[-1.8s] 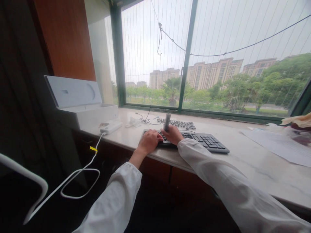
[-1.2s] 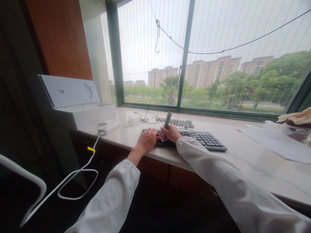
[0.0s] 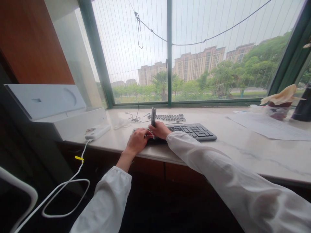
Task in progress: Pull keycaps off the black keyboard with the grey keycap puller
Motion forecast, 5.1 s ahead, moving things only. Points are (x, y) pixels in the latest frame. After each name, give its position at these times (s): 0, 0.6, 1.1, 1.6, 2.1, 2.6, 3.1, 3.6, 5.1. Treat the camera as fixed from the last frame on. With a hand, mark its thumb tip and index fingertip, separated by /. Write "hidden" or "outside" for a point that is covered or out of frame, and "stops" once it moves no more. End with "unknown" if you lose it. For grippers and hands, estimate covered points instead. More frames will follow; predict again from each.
grey keycap puller: (153, 118) (155, 119) (151, 120) (149, 126) (150, 126) (150, 126) (152, 126) (164, 112) (154, 121)
right hand: (151, 127)/(154, 131) (152, 127)/(154, 132) (149, 127)/(150, 130) (146, 131)/(147, 130) (145, 132)/(148, 130) (146, 131)/(148, 130) (147, 131)/(147, 130) (158, 118)/(158, 123) (148, 129)/(152, 134)

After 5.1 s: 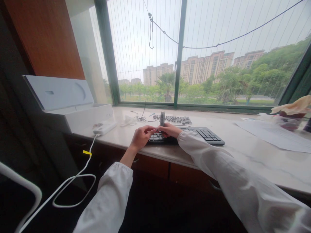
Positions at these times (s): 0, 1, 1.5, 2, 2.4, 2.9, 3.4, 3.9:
left hand: (156, 130)/(156, 129) (156, 132)/(156, 134) (155, 135)/(154, 137) (155, 135)/(155, 138) (155, 136)/(155, 138) (156, 137)/(155, 138) (155, 137)/(156, 138) (151, 136)/(154, 135)
right hand: (155, 128)/(158, 133) (156, 130)/(158, 136) (155, 133)/(159, 137) (155, 134)/(160, 137) (155, 136)/(160, 138) stops

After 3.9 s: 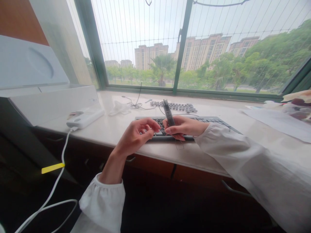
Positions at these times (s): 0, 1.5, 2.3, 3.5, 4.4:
grey keycap puller: (169, 116) (174, 108) stops
left hand: (154, 131)/(159, 130) (164, 132)/(163, 131) (165, 133)/(164, 132) stops
right hand: (164, 133)/(169, 132) (168, 119)/(172, 120) stops

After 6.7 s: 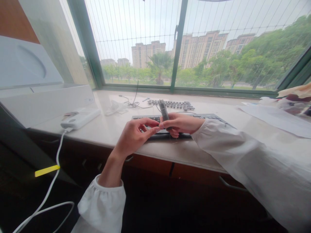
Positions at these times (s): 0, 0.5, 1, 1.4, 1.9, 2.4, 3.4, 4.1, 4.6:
grey keycap puller: (165, 115) (174, 100) (204, 89) (185, 92) (183, 92) (184, 93) (158, 103) stops
small black keycap: (160, 125) (157, 125) (170, 102) hidden hidden hidden hidden hidden hidden
left hand: (161, 128)/(159, 126) (158, 130)/(155, 125) (172, 106)/(169, 104) (165, 106)/(163, 103) (165, 107)/(164, 105) (171, 87)/(167, 93) (204, 139)/(187, 158) (208, 145)/(192, 166) (207, 145)/(193, 167)
right hand: (159, 127)/(163, 128) (165, 107)/(168, 111) (191, 93)/(189, 99) (185, 98)/(185, 98) (184, 100)/(186, 100) (185, 100)/(186, 100) (165, 114)/(165, 109) (167, 115)/(169, 112) (166, 115)/(168, 113)

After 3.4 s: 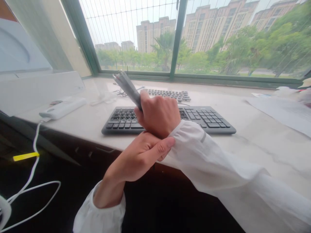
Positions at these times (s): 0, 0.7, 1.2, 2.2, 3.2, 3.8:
grey keycap puller: (132, 93) (126, 90) (126, 91) (125, 91) (129, 91) (138, 88)
left hand: (173, 140)/(151, 160) (173, 148)/(156, 170) (174, 147)/(157, 170) (175, 149)/(156, 170) (171, 145)/(156, 170) (171, 144)/(165, 171)
right hand: (139, 107)/(144, 100) (138, 108)/(144, 104) (138, 108)/(143, 105) (139, 107)/(143, 107) (139, 109)/(143, 109) (144, 105)/(146, 105)

